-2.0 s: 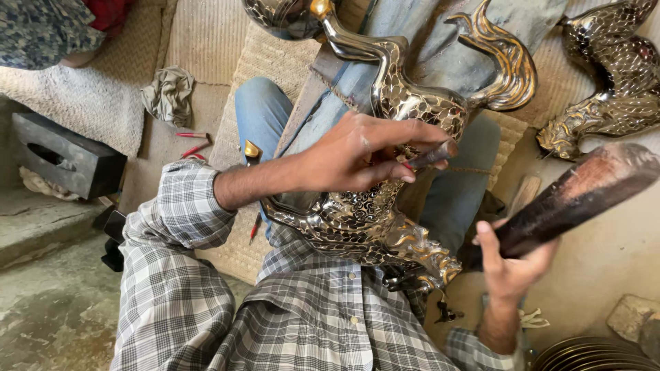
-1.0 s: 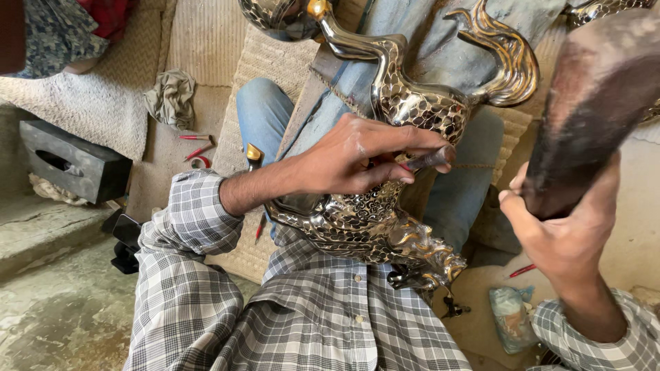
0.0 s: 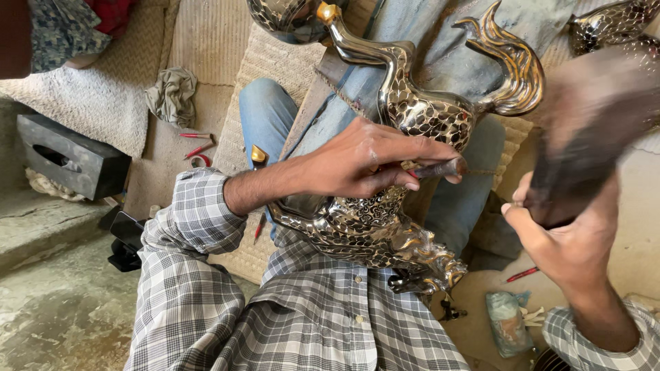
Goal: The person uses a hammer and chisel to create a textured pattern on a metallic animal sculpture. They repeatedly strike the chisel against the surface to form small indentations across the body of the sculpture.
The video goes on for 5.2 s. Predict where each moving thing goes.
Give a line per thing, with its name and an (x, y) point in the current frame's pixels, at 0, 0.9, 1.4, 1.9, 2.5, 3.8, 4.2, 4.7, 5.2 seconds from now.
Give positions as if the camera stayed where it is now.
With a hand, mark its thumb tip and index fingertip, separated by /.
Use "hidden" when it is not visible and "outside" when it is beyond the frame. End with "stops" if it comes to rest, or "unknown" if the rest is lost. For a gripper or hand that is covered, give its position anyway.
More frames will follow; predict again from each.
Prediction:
dark wooden mallet: (588, 139) (612, 164) (537, 153) (563, 130) (533, 138) (546, 164) (575, 237) (543, 335) (523, 299)
small metal chisel with red band: (436, 169) (437, 160) (442, 148) (443, 151) (447, 151) (448, 162) (445, 165) (430, 228) (424, 228)
left hand: (414, 182)/(451, 151) (418, 177)/(449, 141) (426, 168)/(455, 122) (426, 170)/(455, 132) (429, 172)/(464, 127) (429, 176)/(467, 142) (428, 185)/(470, 154) (398, 220)/(456, 239) (389, 222)/(453, 241)
right hand: (507, 199)/(559, 150) (523, 195)/(595, 155) (533, 193)/(587, 149) (515, 194)/(568, 143) (518, 190)/(566, 137) (529, 209)/(586, 164) (487, 224)/(557, 217) (474, 295)/(534, 319) (468, 291)/(536, 320)

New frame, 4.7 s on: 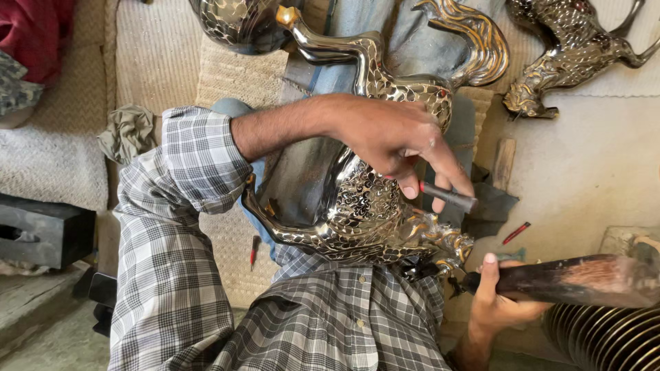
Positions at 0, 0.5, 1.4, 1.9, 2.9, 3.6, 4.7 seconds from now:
dark wooden mallet: (567, 280) (544, 248) (570, 260) (503, 231) (510, 214) (521, 256) (546, 235)
left hand: (411, 197)/(476, 199) (403, 200)/(474, 201) (403, 208)/(471, 214) (405, 203)/(471, 217) (413, 198)/(481, 195) (407, 193)/(470, 216) (421, 197)/(480, 197)
right hand: (492, 261)/(554, 268) (487, 256)/(565, 263) (495, 244)/(563, 238) (497, 246)/(522, 241) (497, 235)/(537, 230) (495, 216)/(514, 226) (491, 209)/(516, 213)

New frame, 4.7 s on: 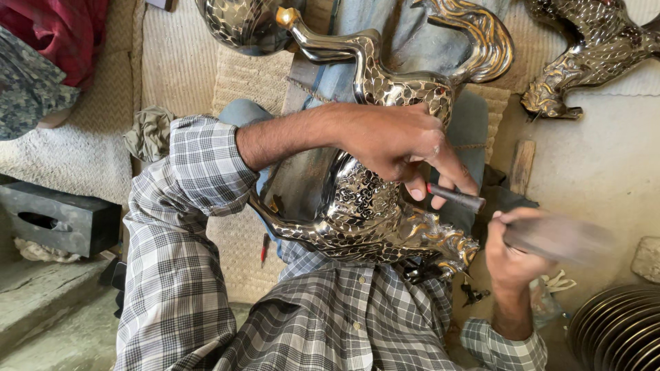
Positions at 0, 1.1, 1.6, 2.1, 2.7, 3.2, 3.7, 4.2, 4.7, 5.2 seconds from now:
dark wooden mallet: (557, 240) (505, 222) (579, 270) (533, 195) (547, 144) (415, 131) (421, 122) (451, 71) (411, 126) (489, 62)
small metal chisel with red band: (454, 197) (449, 202) (448, 206) (367, 132) (358, 152) (360, 161) (359, 156) (362, 151) (368, 151) (374, 151)
left hand: (421, 196)/(481, 197) (420, 204)/(476, 207) (414, 204)/(472, 211) (368, 157)/(370, 116) (359, 169)/(359, 136) (364, 174)/(361, 145) (358, 167)/(359, 136) (360, 170)/(357, 137) (367, 169)/(359, 131) (369, 174)/(368, 138)
right hand: (499, 212)/(525, 216) (493, 225)/(517, 218) (497, 223)/(518, 219) (463, 202)/(507, 186) (489, 161)/(516, 130) (484, 168)/(436, 113) (491, 147)/(475, 102) (464, 142)/(459, 70) (473, 151)/(448, 86) (474, 145)/(472, 112)

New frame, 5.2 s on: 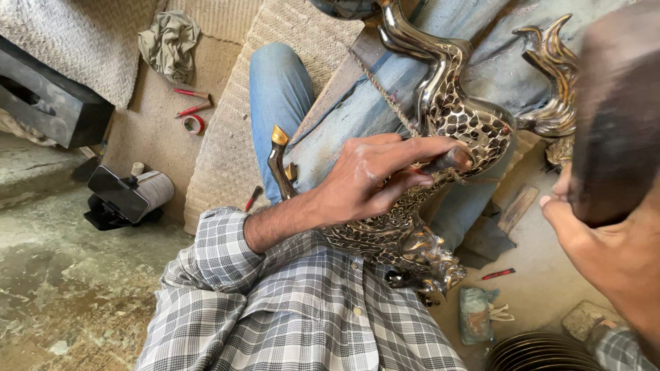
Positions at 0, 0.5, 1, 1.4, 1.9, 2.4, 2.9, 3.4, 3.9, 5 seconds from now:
dark wooden mallet: (617, 118) (576, 161) (560, 148) (625, 154) (522, 151) (614, 140) (609, 176) (593, 246) (604, 257) (615, 236)
small metal chisel with red band: (443, 162) (463, 153) (465, 150) (468, 150) (454, 155) (468, 156) (472, 144) (495, 188) (491, 196) (501, 194)
left hand: (425, 182)/(446, 147) (444, 174)/(481, 135) (446, 176)/(480, 131) (446, 177)/(483, 129) (446, 174)/(483, 128) (446, 179)/(486, 136) (453, 169)/(488, 123) (462, 205)/(527, 178) (457, 209)/(523, 189) (468, 209)/(536, 182)
right hand: (546, 194)/(568, 163) (550, 205)/(624, 176) (548, 199)/(611, 157) (544, 189)/(578, 172) (563, 188)/(584, 145) (545, 206)/(624, 142) (525, 218)/(610, 187) (513, 250)/(598, 258) (525, 252)/(566, 255) (536, 244)/(622, 228)

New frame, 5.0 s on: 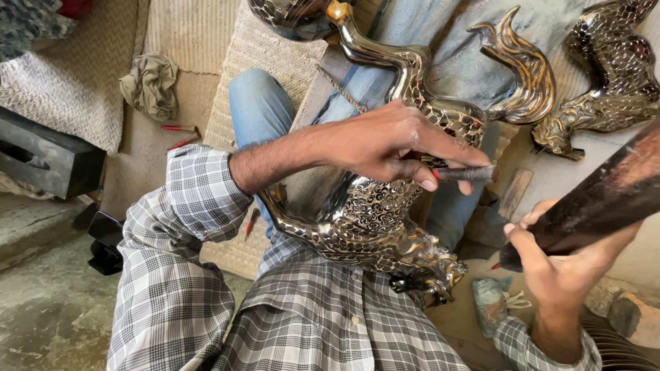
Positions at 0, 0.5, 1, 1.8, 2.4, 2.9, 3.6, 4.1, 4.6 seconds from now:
dark wooden mallet: (593, 201) (535, 188) (550, 195) (551, 269) (573, 292) (537, 241) (585, 268) (516, 233) (552, 189)
small metal chisel with red band: (462, 174) (460, 177) (466, 178) (472, 206) (475, 206) (479, 206) (476, 210) (468, 208) (408, 127)
left hand: (435, 194)/(492, 157) (435, 198)/(494, 162) (439, 189)/(500, 165) (434, 208)/(509, 211) (439, 208)/(508, 208) (445, 208)/(512, 208) (440, 208)/(505, 213) (437, 205)/(499, 213) (415, 159)/(411, 103)
right hand: (521, 221)/(597, 191) (519, 224)/(584, 193) (502, 237)/(569, 202) (495, 270)/(571, 283) (492, 259)/(575, 276) (490, 256)/(574, 258) (502, 251)/(574, 248) (499, 252)/(552, 249) (475, 214)/(514, 202)

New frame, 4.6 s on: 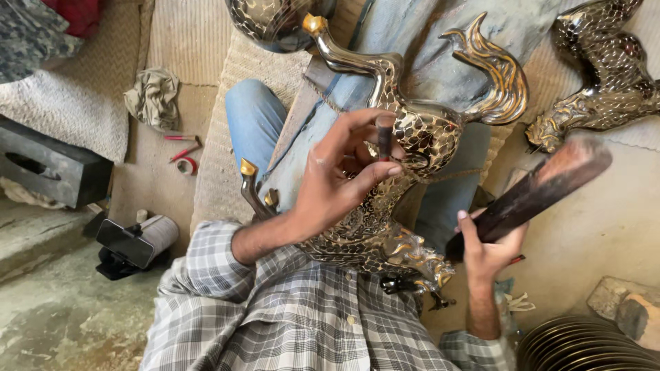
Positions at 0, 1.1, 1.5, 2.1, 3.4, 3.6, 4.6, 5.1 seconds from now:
dark wooden mallet: (536, 194) (487, 92) (478, 106) (484, 106) (583, 76) (457, 120) (538, 206) (520, 211)
small metal chisel with red band: (385, 139) (413, 144) (413, 144) (414, 145) (391, 136) (395, 148) (463, 312) (414, 329)
left hand: (393, 169)/(386, 117) (410, 163)/(416, 123) (412, 164)/(419, 126) (411, 165)/(421, 123) (401, 157)/(391, 113) (402, 157)/(394, 124) (436, 337)/(445, 333) (394, 321)/(416, 337)
right hand: (463, 218)/(501, 206) (532, 168)/(525, 78) (536, 168)/(519, 85) (540, 172)/(538, 81) (563, 141)/(584, 107) (554, 153)/(547, 95) (487, 202)/(556, 196) (479, 204)/(538, 192)

